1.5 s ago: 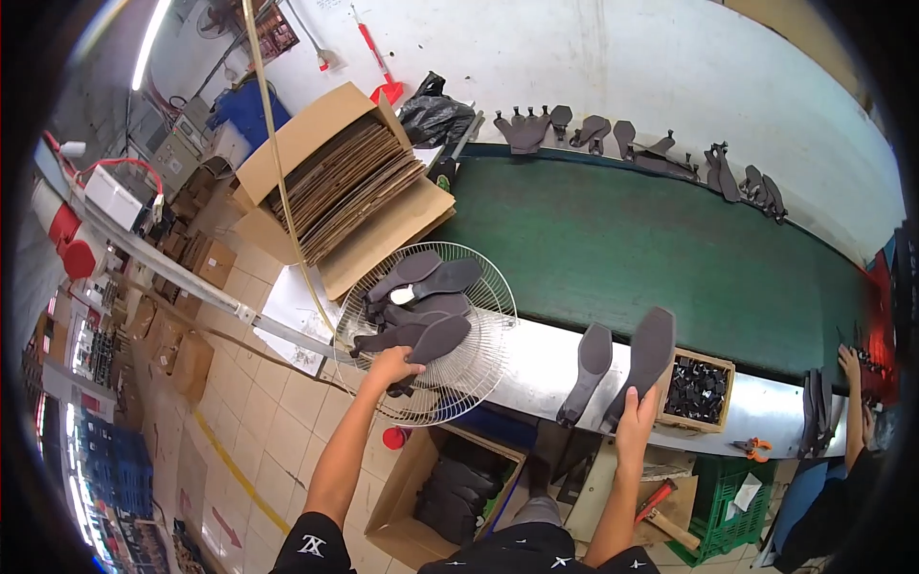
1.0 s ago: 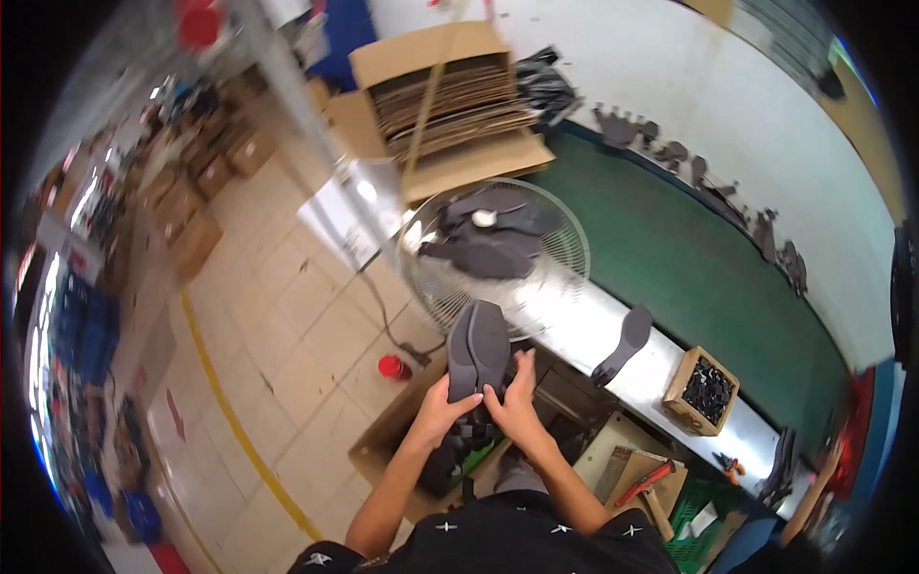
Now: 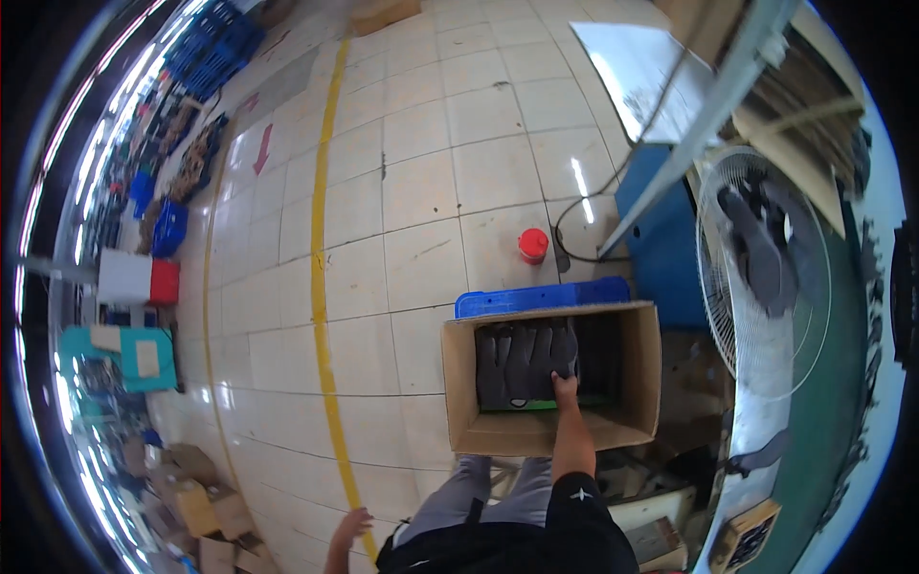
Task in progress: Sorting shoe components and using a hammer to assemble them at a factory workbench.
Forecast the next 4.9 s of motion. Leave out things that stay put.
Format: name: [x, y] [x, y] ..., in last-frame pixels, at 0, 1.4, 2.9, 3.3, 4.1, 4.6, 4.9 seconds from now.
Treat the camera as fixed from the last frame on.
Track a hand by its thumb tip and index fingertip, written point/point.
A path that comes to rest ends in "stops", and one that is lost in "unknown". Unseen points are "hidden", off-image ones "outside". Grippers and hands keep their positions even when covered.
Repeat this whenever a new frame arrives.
dark heeled shoe sole: [563, 353] hidden [532, 365] hidden hidden hidden hidden
dark heeled shoe sole: [547, 359] hidden [515, 367] hidden hidden hidden hidden
dark heeled shoe sole: [761, 455] [740, 391] [568, 365] [548, 367] hidden hidden hidden
dark heeled shoe sole: [760, 258] [676, 336] [558, 365] [535, 365] hidden hidden hidden
dark heeled shoe sole: [784, 264] [784, 264] [784, 264] [784, 264] [768, 268] [768, 336] [665, 309]
dark heeled shoe sole: hidden [757, 282] [757, 282] [757, 282] [757, 282] [712, 268] [794, 328]
left hand: [360, 518]/[362, 514] [667, 343]/[676, 330] [407, 460]/[412, 456] [505, 383]/[518, 375] [746, 231]/[741, 226] [729, 351]/[729, 338] [661, 342]/[664, 323]
right hand: [540, 370]/[550, 368] [690, 421]/[692, 405] [566, 378]/[568, 380] [552, 380]/[562, 388] [697, 413]/[684, 399] [701, 300]/[735, 289] [798, 335]/[807, 326]

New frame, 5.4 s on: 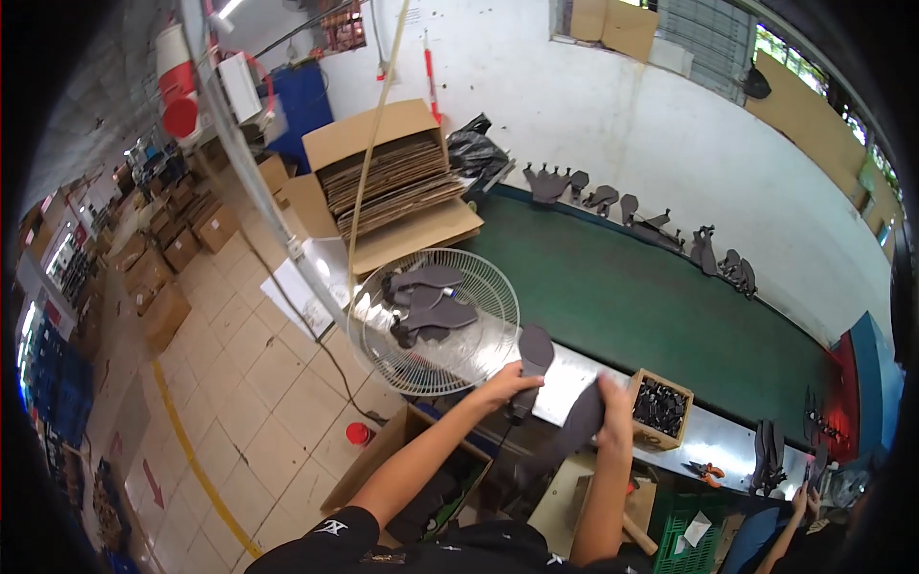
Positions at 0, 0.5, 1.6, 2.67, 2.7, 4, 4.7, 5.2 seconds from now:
dark heeled shoe sole: [531, 367] [564, 372] stops
dark heeled shoe sole: [570, 433] [513, 495] [432, 506] [458, 537] [455, 526] hidden hidden hidden
dark heeled shoe sole: [438, 316] [451, 307] [375, 506] [433, 534] [433, 526] hidden hidden hidden
cardboard divider sheet: hidden hidden hidden hidden hidden hidden [399, 204] [483, 155]
left hand: [541, 381]/[541, 374] [446, 316]/[437, 299] [397, 520]/[403, 516] [443, 535]/[444, 510] [432, 524]/[429, 501] [375, 332]/[376, 324] [353, 203]/[351, 206] [397, 186]/[394, 182]
right hand: [601, 374]/[593, 375] [546, 456]/[532, 461] [437, 458]/[437, 466] [471, 528]/[465, 514] [471, 521]/[465, 509] [519, 407]/[514, 409] [518, 370]/[517, 367] [524, 366]/[524, 364]

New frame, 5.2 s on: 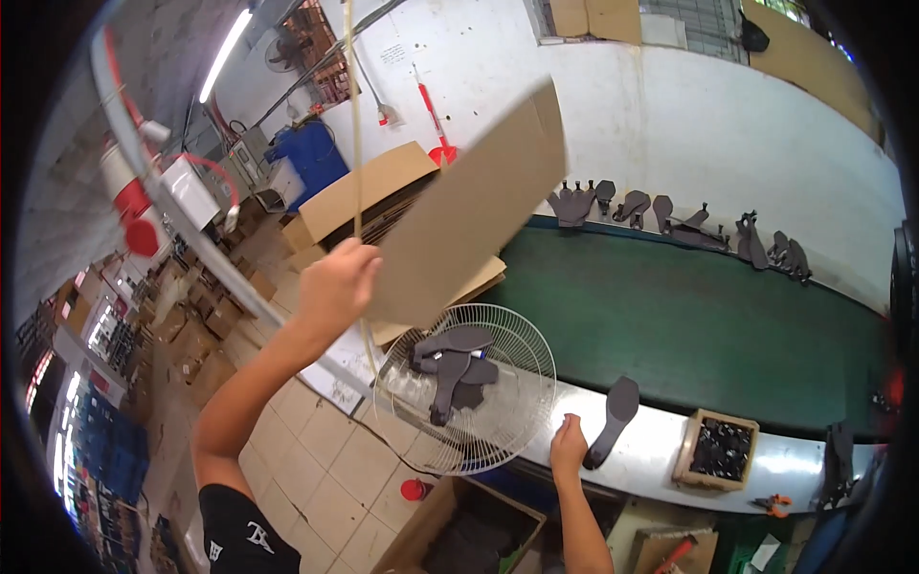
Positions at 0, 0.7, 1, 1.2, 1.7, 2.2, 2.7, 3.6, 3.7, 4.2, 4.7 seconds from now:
dark heeled shoe sole: [615, 419] [615, 419] [615, 419] [615, 419] [615, 419] [615, 419] [615, 419] [615, 419] [615, 419] [597, 404] [471, 495]
dark heeled shoe sole: [448, 382] [448, 382] [448, 382] [448, 382] [448, 382] [448, 382] [448, 382] [448, 382] [448, 382] [454, 374] [443, 497]
cardboard divider sheet: [467, 208] [408, 560] outside outside [458, 560] [448, 556] [454, 541] [464, 544] stops
left hand: [375, 268]/[372, 264] outside outside outside outside [417, 560]/[419, 555] [432, 559]/[420, 543] [459, 544]/[459, 540] [443, 506]/[443, 496] [462, 396]/[437, 385] [452, 516]/[461, 508]
right hand: [568, 422]/[568, 418] [601, 563]/[595, 558] outside outside/[616, 573] outside outside outside [594, 543]/[596, 558] [609, 476]/[616, 484] [589, 419]/[590, 418] [478, 512]/[470, 507]

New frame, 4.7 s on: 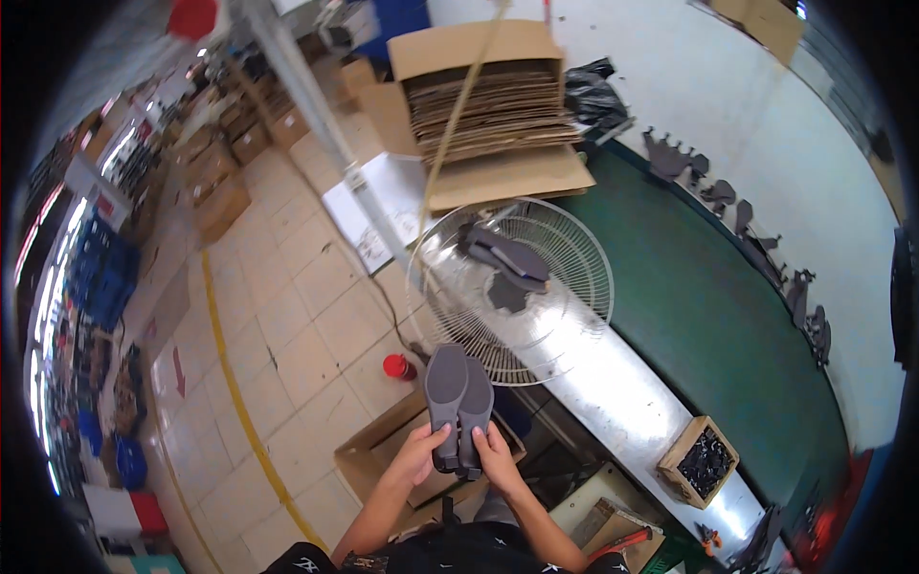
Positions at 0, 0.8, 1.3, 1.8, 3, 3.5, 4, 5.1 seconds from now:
dark heeled shoe sole: [474, 406] [417, 464] [407, 464] stops
dark heeled shoe sole: [445, 399] [405, 468] [395, 460] stops
left hand: [450, 425]/[460, 418] [359, 556]/[365, 550] [324, 461]/[326, 451] [582, 359]/[592, 348] [401, 556]/[401, 553] outside [423, 562]/[424, 568] [462, 522]/[455, 523]
right hand: [476, 428]/[468, 418] [417, 481]/[423, 469] [441, 478]/[441, 468] [487, 500]/[487, 493] outside outside outside outside

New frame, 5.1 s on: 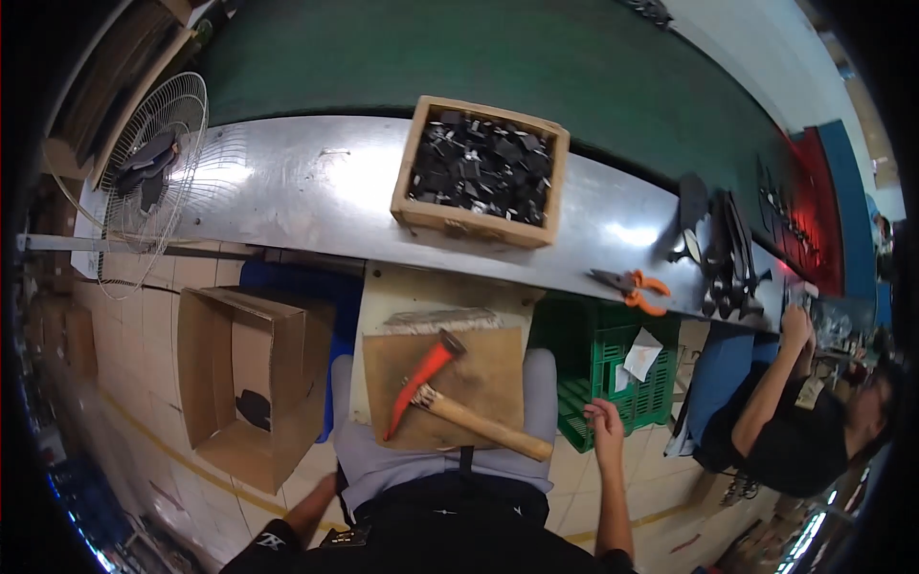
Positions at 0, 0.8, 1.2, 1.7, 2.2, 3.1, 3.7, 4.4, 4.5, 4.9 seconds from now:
red-headed hammer: [459, 415] [459, 415] [505, 398] [501, 392] [591, 465] [611, 477] [587, 446] [543, 411] [540, 404] [551, 406]
brown padded work block: [445, 380] [445, 380] [485, 368] [468, 384] [483, 381] stops
bunch of dark heeled soles: [738, 251] [738, 251] [738, 251] [738, 251] [738, 251] [741, 262] hidden [139, 178] stops
dark sole with white heel end: [691, 215] [691, 215] [691, 215] [691, 215] [691, 215] [691, 215] [691, 215] [691, 215] [691, 215] [712, 215]
left hand: [359, 426]/[355, 431] [378, 348]/[390, 329] [421, 311]/[441, 285] [432, 308]/[446, 295] [505, 292]/[497, 249] [760, 289]/[761, 272] unknown
right hand: [600, 411]/[595, 404] [537, 365]/[533, 352] [554, 396]/[565, 329] [495, 438]/[532, 377] [576, 500]/[580, 477] [591, 470]/[581, 479] [572, 469]/[564, 476] [531, 418]/[526, 425] [529, 416]/[524, 422] [537, 416]/[532, 425]

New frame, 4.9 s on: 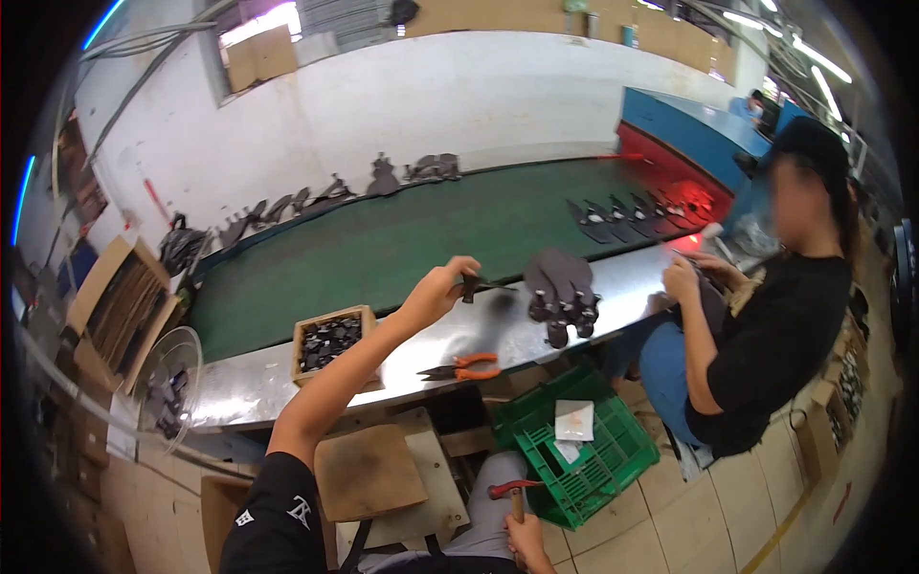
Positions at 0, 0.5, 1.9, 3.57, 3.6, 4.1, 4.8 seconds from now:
red-headed hammer: [517, 504] [510, 498] [412, 491] [375, 418] [373, 419] [362, 448] [375, 473]
dark sole with white heel end: [481, 284] [369, 504] [329, 505] [391, 506] stops
small black heel tip: hidden hidden [353, 497] [360, 450] stops
left hand: [464, 291]/[481, 269] [351, 448]/[350, 430] [361, 509]/[312, 472] [369, 459]/[362, 446] [370, 460]/[362, 446] [365, 462]/[360, 445] [366, 466]/[363, 446]
right hand: [505, 517]/[508, 527] [501, 511]/[505, 521] [370, 512]/[373, 491] [365, 452]/[367, 440] [364, 452]/[366, 439] [365, 457]/[359, 441] [378, 505]/[373, 470]

